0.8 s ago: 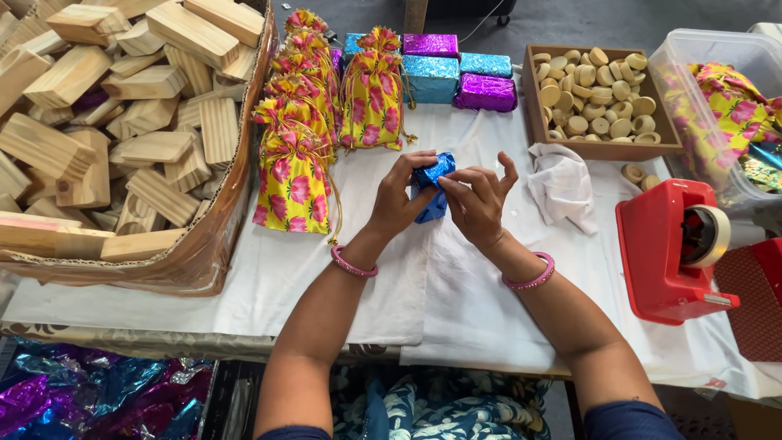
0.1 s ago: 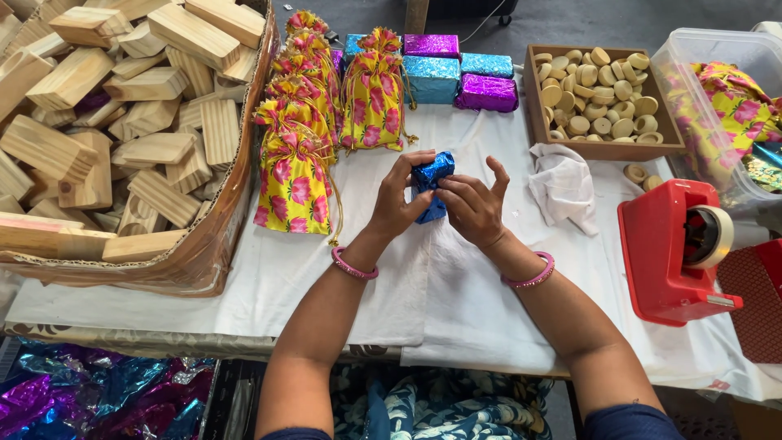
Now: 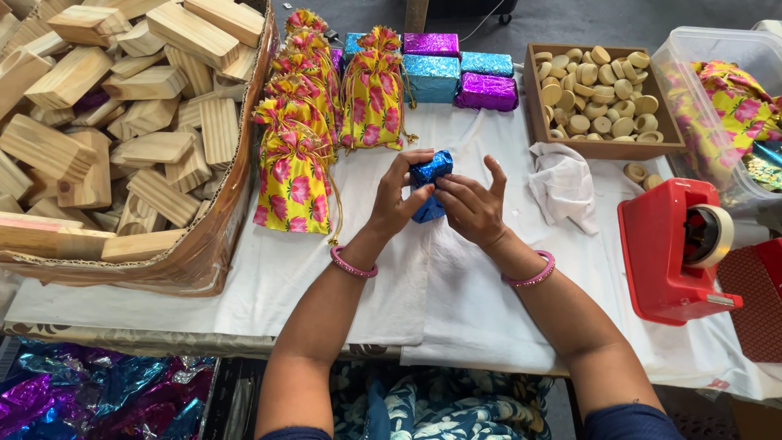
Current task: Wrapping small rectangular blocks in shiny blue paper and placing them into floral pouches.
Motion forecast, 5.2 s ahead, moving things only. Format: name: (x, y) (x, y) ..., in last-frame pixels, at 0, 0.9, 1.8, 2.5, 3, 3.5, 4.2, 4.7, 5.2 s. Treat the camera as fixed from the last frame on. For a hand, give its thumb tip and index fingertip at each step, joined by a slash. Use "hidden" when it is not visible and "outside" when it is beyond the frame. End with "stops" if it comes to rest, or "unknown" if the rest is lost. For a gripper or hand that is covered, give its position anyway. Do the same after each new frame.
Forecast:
block wrapped in shiny dark blue paper: (430, 185) (441, 177) (441, 175) (434, 174) (430, 177) (431, 177) (431, 173) (440, 171) (447, 173)
left hand: (431, 186)/(429, 157) (454, 173)/(439, 145) (451, 169)/(436, 143) (444, 166)/(426, 136) (437, 167)/(440, 151) (430, 165)/(440, 158) (433, 169)/(438, 152) (447, 186)/(436, 159) (442, 199)/(432, 141)
right hand: (443, 189)/(439, 192) (736, 243)/(759, 245) (751, 309)/(746, 303) (590, 312)/(586, 302) (442, 179)/(446, 143) (443, 174)/(452, 146) (438, 188)/(456, 152) (428, 191)/(461, 144) (466, 182)/(464, 160)

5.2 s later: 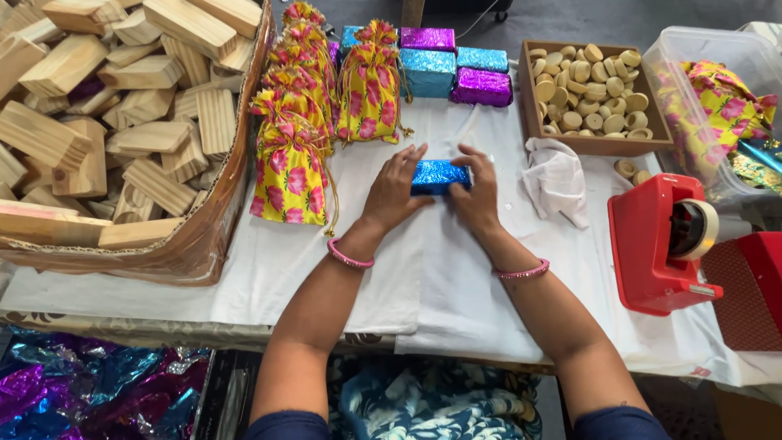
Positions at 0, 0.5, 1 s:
block wrapped in shiny dark blue paper: (440, 177) (438, 163) (491, 61)
left hand: (435, 202)/(425, 146) (431, 195)/(407, 136) (430, 201)/(417, 164)
right hand: (458, 186)/(457, 164) (447, 181)/(448, 147) (499, 77)/(500, 40)

